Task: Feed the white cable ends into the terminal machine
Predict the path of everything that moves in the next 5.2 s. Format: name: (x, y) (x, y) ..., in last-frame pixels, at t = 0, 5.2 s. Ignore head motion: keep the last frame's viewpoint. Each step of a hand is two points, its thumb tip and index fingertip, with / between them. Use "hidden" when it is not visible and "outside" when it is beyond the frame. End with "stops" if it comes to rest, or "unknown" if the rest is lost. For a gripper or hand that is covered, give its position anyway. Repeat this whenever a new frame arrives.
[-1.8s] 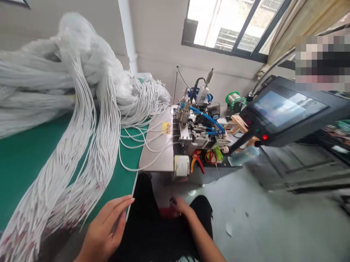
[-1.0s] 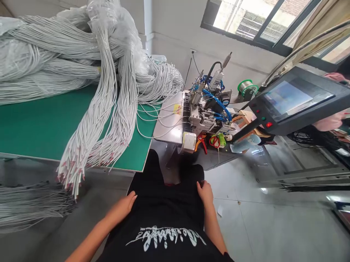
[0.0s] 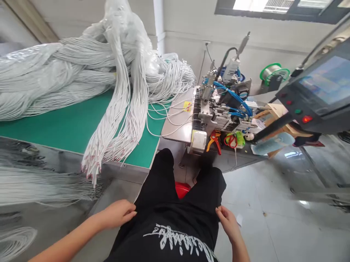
white cable bundle: (136, 120) (140, 106)
left hand: (138, 211)/(128, 218) (138, 137)/(133, 125)

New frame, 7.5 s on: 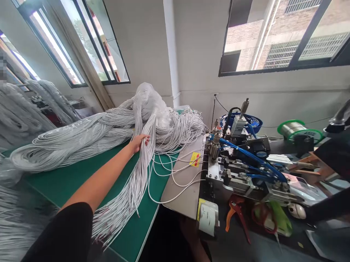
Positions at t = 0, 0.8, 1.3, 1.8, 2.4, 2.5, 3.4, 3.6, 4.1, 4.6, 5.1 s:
white cable bundle: (143, 167) (132, 176) (121, 175) (125, 180) (129, 181) (123, 179) (107, 174) (106, 179) (110, 180) (118, 184) (118, 184)
small bunch of white cables: hidden hidden hidden hidden hidden hidden hidden hidden hidden (127, 190) (152, 185)
left hand: (149, 136)/(150, 138) (137, 152)/(136, 152) (128, 156)/(126, 156) (131, 168)/(131, 170) (132, 171)/(132, 173) (128, 165)/(127, 167) (115, 143)/(110, 142) (115, 149)/(112, 148) (116, 175)/(115, 176) (138, 202)/(135, 201) (158, 233)/(152, 244)

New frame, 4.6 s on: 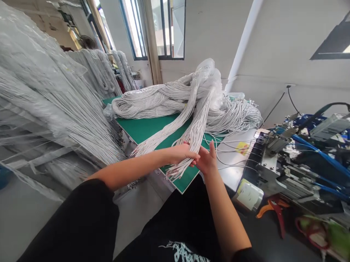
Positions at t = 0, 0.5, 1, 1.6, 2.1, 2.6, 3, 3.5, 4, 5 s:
small bunch of white cables: (194, 146) (208, 151) (222, 154) (226, 158) (224, 152) (220, 154) (220, 155) (222, 155) (224, 156) (226, 157)
single white cable: hidden hidden hidden hidden hidden hidden (248, 182) (252, 185) (252, 182) (258, 185)
left hand: (202, 157)/(199, 156) (211, 183)/(203, 189) (186, 155)/(179, 141) (176, 154)/(176, 145) (221, 166)/(237, 166) (241, 178)/(240, 178) (239, 173)/(242, 174) (242, 175)/(239, 178) (245, 176)/(240, 179) (250, 179)/(250, 180)
right hand: (209, 140)/(190, 142) (208, 153)/(206, 152) (221, 170)/(219, 168) (228, 177)/(226, 177) (229, 179)/(227, 181) (242, 193)/(236, 192) (254, 186)/(252, 187) (263, 182)/(259, 182) (263, 185)/(258, 184) (267, 190)/(264, 190)

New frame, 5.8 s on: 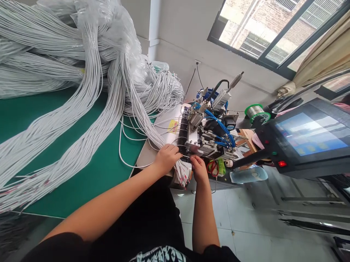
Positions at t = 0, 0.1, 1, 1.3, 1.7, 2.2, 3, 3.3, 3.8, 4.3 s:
single white cable: hidden hidden (182, 167) (186, 157) (184, 158) (185, 156) (183, 156) hidden hidden hidden
single white cable: hidden hidden hidden hidden hidden hidden hidden hidden (177, 176) (186, 159)
right hand: (191, 157)/(191, 161) (191, 157)/(191, 161) (185, 171)/(185, 171) (194, 160)/(193, 161) (192, 154)/(190, 157) (190, 157)/(192, 162) (194, 161)/(193, 165) (195, 171)/(194, 173) (179, 183)/(181, 185) (194, 158)/(194, 159)

